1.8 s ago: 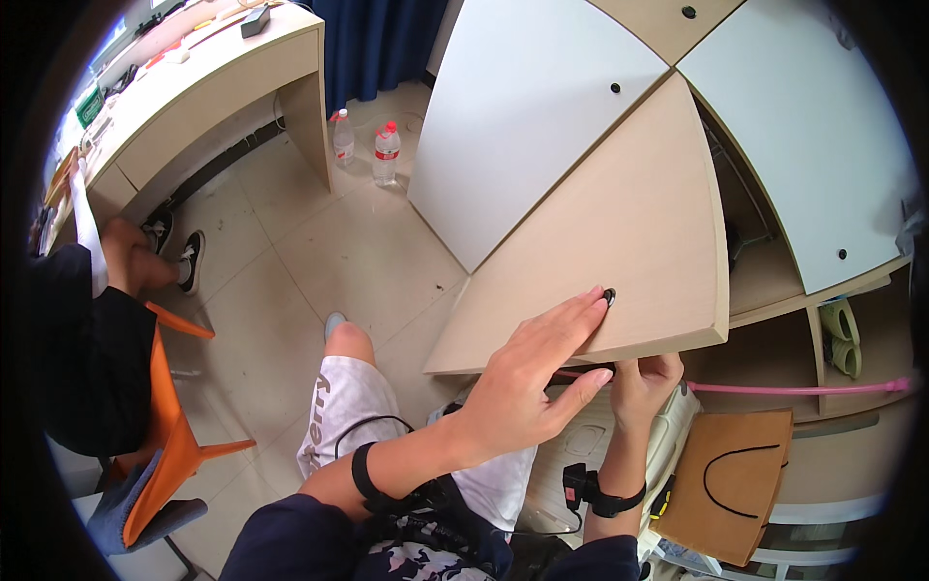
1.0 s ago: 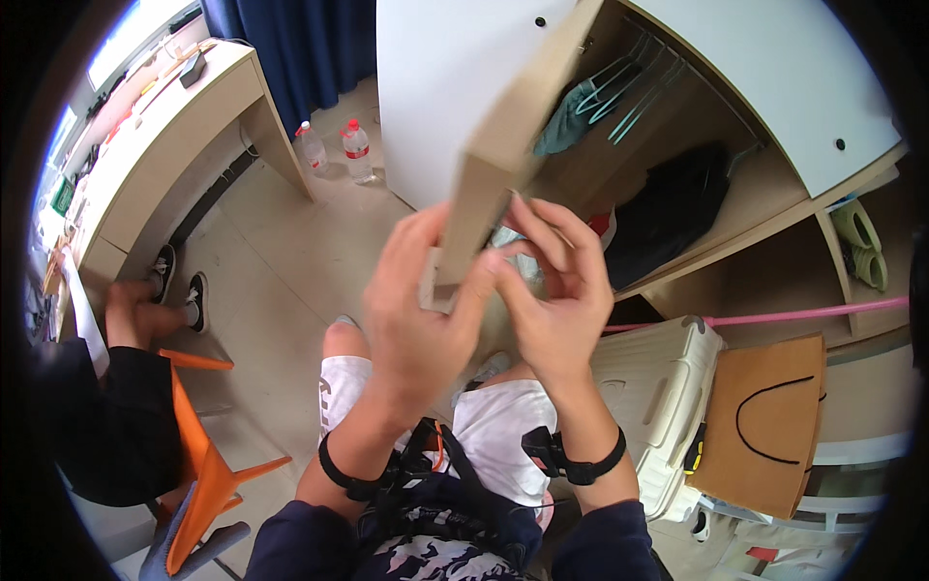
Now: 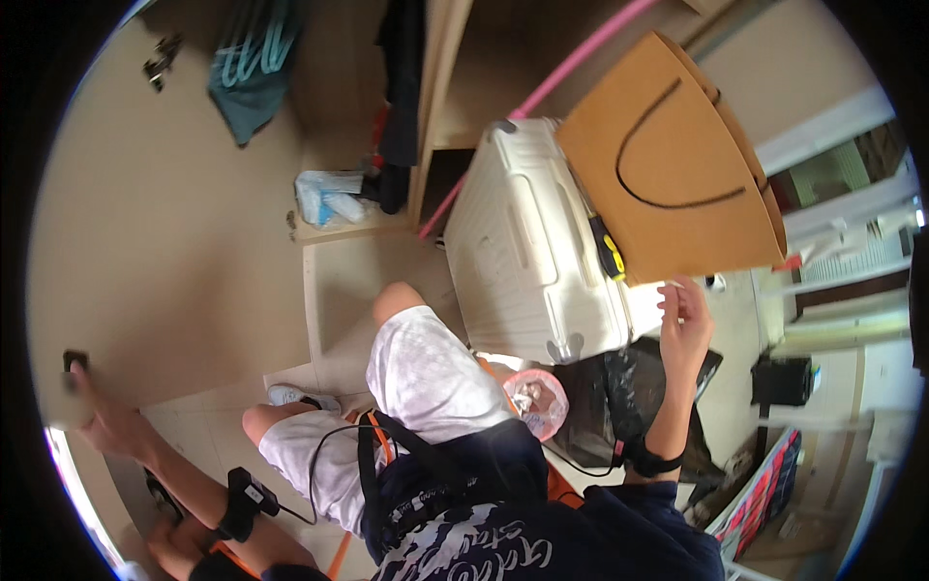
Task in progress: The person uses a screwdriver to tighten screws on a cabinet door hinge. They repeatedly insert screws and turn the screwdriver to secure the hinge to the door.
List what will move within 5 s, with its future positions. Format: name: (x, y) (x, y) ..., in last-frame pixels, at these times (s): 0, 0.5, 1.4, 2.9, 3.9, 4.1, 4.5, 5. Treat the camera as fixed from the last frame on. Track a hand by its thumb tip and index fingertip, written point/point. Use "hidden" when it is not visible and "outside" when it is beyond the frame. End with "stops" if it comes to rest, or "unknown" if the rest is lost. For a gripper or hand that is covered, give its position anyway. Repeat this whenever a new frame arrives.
light wood cabinet door: (167, 261) (175, 257) (150, 235) stops
black and yellow screwdriver: (601, 237) (605, 242) (522, 373) (549, 370) (243, 460) (234, 446) (201, 413) (156, 368)
small metal screw: hidden hidden (497, 279) (473, 287) (157, 417) (152, 403) (130, 368) (89, 368)
left hand: (80, 362)/(81, 361) (80, 366)/(76, 365) (508, 289)/(510, 277) (509, 293)/(515, 286) (150, 427)/(147, 405) (142, 408)/(144, 391) (121, 393)/(127, 365) (90, 382)/(95, 352)
right hand: (669, 291)/(673, 281) (611, 275)/(629, 269) (552, 414)/(530, 397) (551, 407)/(538, 397) (317, 439)/(317, 442) (306, 429)/(304, 432) (272, 423)/(262, 386) (213, 382)/(207, 339)

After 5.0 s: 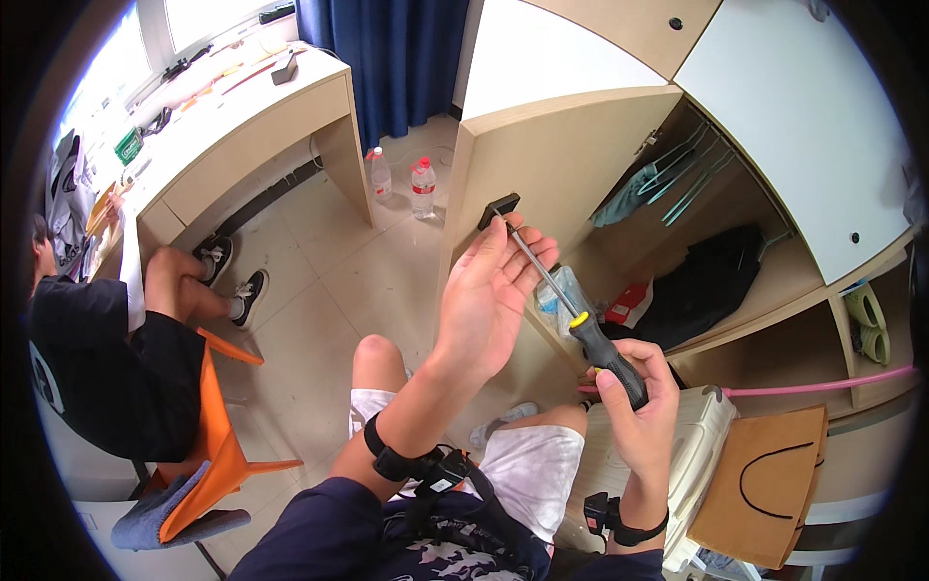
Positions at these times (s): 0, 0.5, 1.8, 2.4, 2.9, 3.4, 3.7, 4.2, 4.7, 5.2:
light wood cabinet door: (552, 182) (552, 182) (552, 184) (563, 195) (606, 230) (611, 232) (611, 230) (610, 224) stops
black and yellow screwdriver: (581, 321) (583, 319) (576, 302) (626, 329) (684, 350) (684, 366) (689, 364) (675, 364) (677, 358) (681, 349)
black square lock plate: (498, 211) (498, 211) (496, 204) (528, 236) hidden hidden hidden hidden hidden hidden
small metal screw: (495, 212) (497, 213) (489, 206) (525, 238) hidden hidden hidden hidden hidden hidden
left hand: (491, 221)/(519, 221) (494, 221)/(521, 221) (503, 218)/(491, 187) (533, 245)/(515, 219) (576, 285)/(567, 244) (581, 290)/(569, 243) (585, 293)/(570, 247) (570, 284)/(565, 242) stops
right hand: (595, 374)/(611, 351) (604, 371)/(614, 347) (594, 365)/(621, 331) (642, 374)/(677, 359) (689, 386)/(711, 366) (690, 390)/(711, 374) (699, 388)/(713, 388) (682, 382)/(703, 373) (679, 379)/(706, 366) (679, 385)/(701, 362)

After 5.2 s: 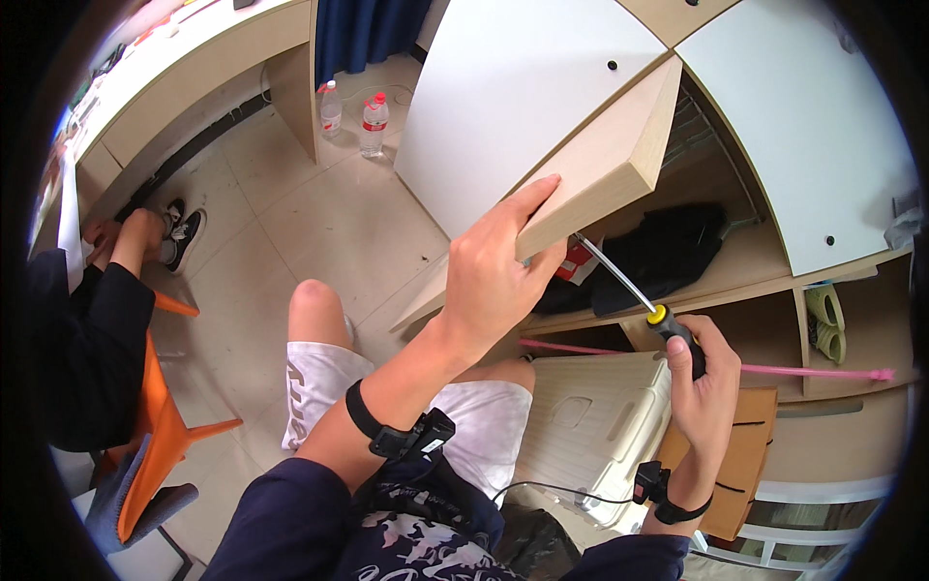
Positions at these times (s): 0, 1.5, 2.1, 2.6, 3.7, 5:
light wood cabinet door: (578, 174) (573, 169) (575, 168) (568, 173) (561, 171) (559, 165)
black and yellow screwdriver: (658, 315) (646, 319) (652, 311) (636, 322) stops
left hand: (549, 229)/(542, 183) (547, 230)/(541, 181) (548, 231)/(541, 183) (545, 234)/(540, 183) (551, 221)/(530, 200) (548, 225)/(544, 186)
right hand: (655, 352)/(677, 331) (654, 341)/(652, 347) (646, 336)/(675, 319) (663, 336)/(640, 347) (631, 363)/(646, 340) (653, 329)/(634, 348)

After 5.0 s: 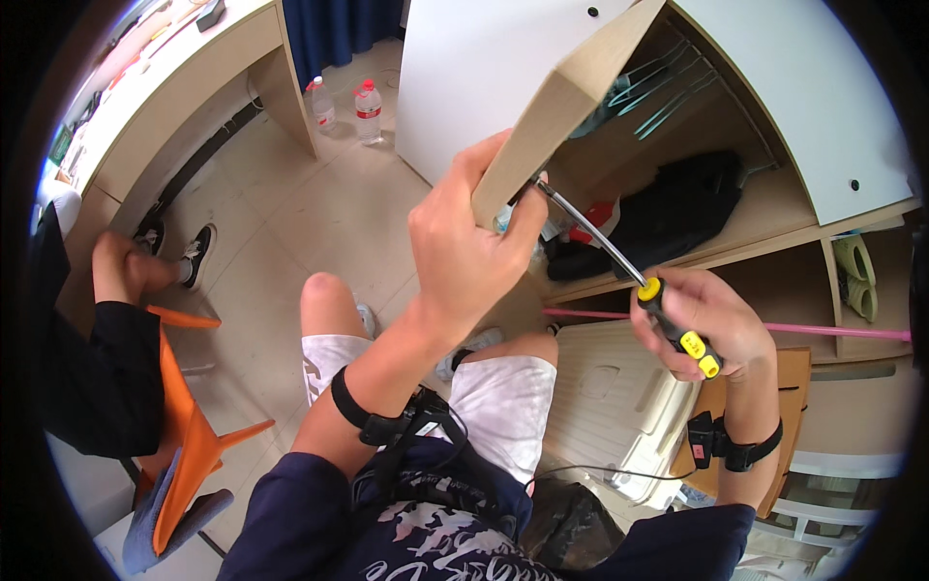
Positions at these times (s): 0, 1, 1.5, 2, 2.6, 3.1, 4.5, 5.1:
light wood cabinet door: (549, 123) (522, 116) (478, 106) (421, 113) stops
black and yellow screwdriver: (649, 289) (635, 301) (632, 319) (735, 489) (682, 432) (688, 417) (621, 403) (548, 424)
black square lock plate: (523, 189) (522, 177) (499, 159) (455, 128) (420, 99) stops
left hand: (529, 187)/(515, 144) (532, 173)/(501, 143) (515, 157)/(485, 133) (473, 156)/(422, 126) (408, 151)/(357, 112) (367, 184)/(335, 143) (576, 415)/(584, 400) (532, 366)/(519, 360)
right hand: (661, 294)/(644, 318) (614, 322)/(625, 308) (648, 298)/(613, 354) (751, 464)/(747, 471) (674, 436)/(686, 435) (683, 427)/(691, 421) (587, 403)/(598, 405) (531, 441)/(535, 417)

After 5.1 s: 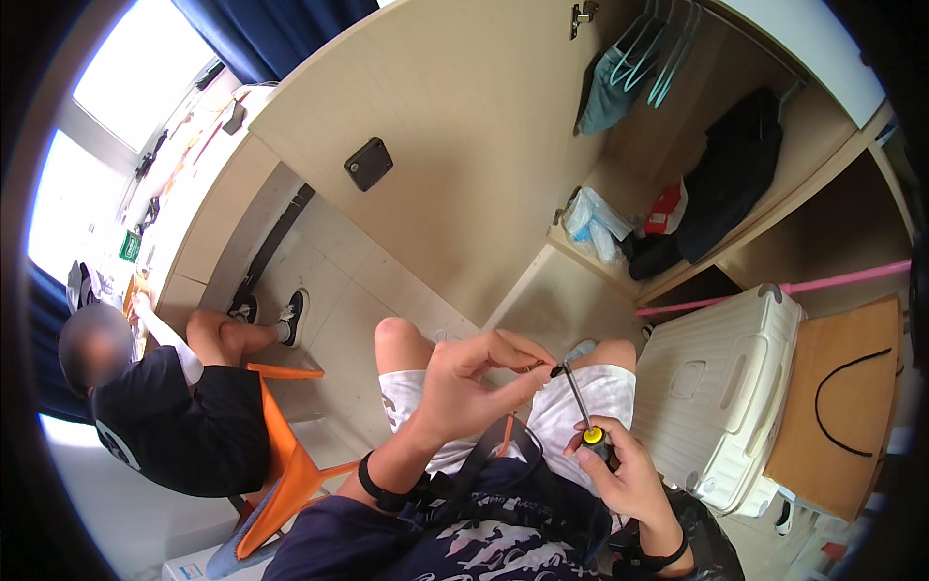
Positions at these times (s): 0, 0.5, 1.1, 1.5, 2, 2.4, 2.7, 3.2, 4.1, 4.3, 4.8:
light wood cabinet door: (436, 148) (436, 148) (436, 148) (436, 148) (436, 148) (436, 148) (436, 148) (436, 148) (367, 173) (370, 172) (395, 164)
black and yellow screwdriver: (594, 436) (589, 442) (593, 439) (610, 434) (573, 398) (558, 374) (542, 346) (539, 315) (483, 253) (480, 246) (490, 232)
small metal screw: (555, 370) (556, 374) (542, 371) (521, 341) (493, 302) (469, 269) (440, 231) (443, 206) (372, 155) (370, 150) (375, 147)
left hand: (543, 378)/(525, 373) (527, 354)/(544, 339) (535, 370)/(543, 365) (538, 388)/(543, 381) (511, 296)/(535, 307) (458, 283)/(491, 275) (463, 262)/(483, 235) (373, 187)/(288, 156) (373, 179)/(318, 156) (375, 177)/(320, 157) (377, 180)/(328, 162)
right hand: (575, 455)/(581, 429) (574, 459)/(575, 433) (580, 455)/(584, 424) (604, 448)/(603, 414) (561, 421)/(585, 373) (569, 423)/(577, 380) (550, 403)/(557, 355) (557, 364)/(559, 318) (519, 303)/(514, 255) (516, 296)/(511, 247) (546, 293)/(531, 232)

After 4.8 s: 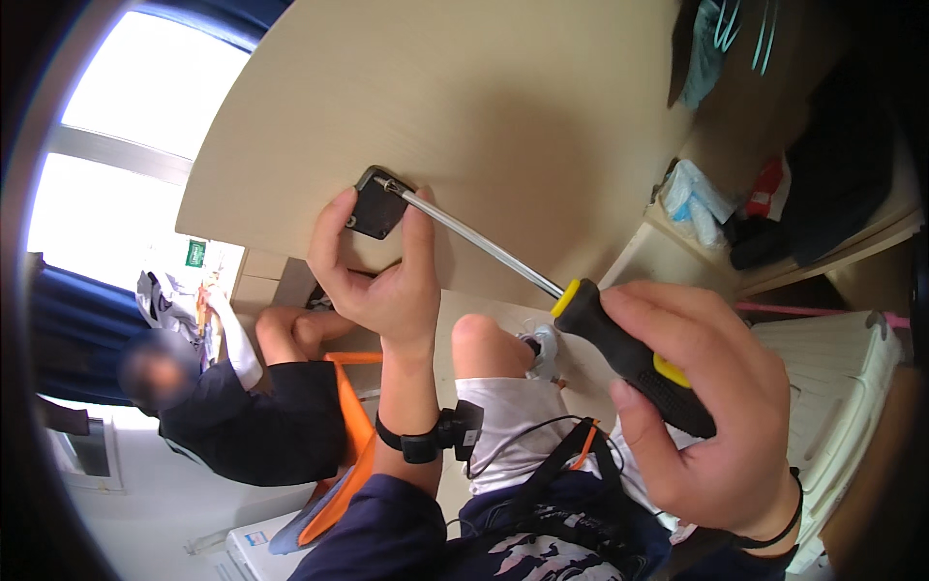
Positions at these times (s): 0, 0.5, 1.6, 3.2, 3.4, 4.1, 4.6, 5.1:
light wood cabinet door: (464, 145) (466, 123) (524, 84) (531, 86) (536, 86) (530, 85) (527, 84) (564, 112)
black and yellow screwdriver: (568, 299) (596, 287) (688, 277) (730, 267) (717, 300) (738, 273) (735, 284) (760, 294)
black square lock plate: (377, 203) (391, 208) (472, 196) (484, 203) (491, 201) (484, 208) (483, 206) hidden
small metal screw: (383, 182) (411, 184) (503, 164) (538, 161) (530, 160) (550, 155) (556, 150) hidden
left hand: (419, 199)/(341, 194) (456, 214)/(329, 216) (484, 195)/(456, 175) (496, 203)/(450, 170) (495, 203)/(461, 178) (490, 209)/(448, 172) (489, 206)/(445, 169) (505, 213)/(468, 185)
right hand: (638, 391)/(628, 311) (659, 374)/(692, 344) (716, 370)/(780, 330) (739, 356)/(793, 322) (717, 412)/(779, 330) (754, 361)/(801, 330) (750, 378)/(791, 337) (779, 355)/(804, 352)

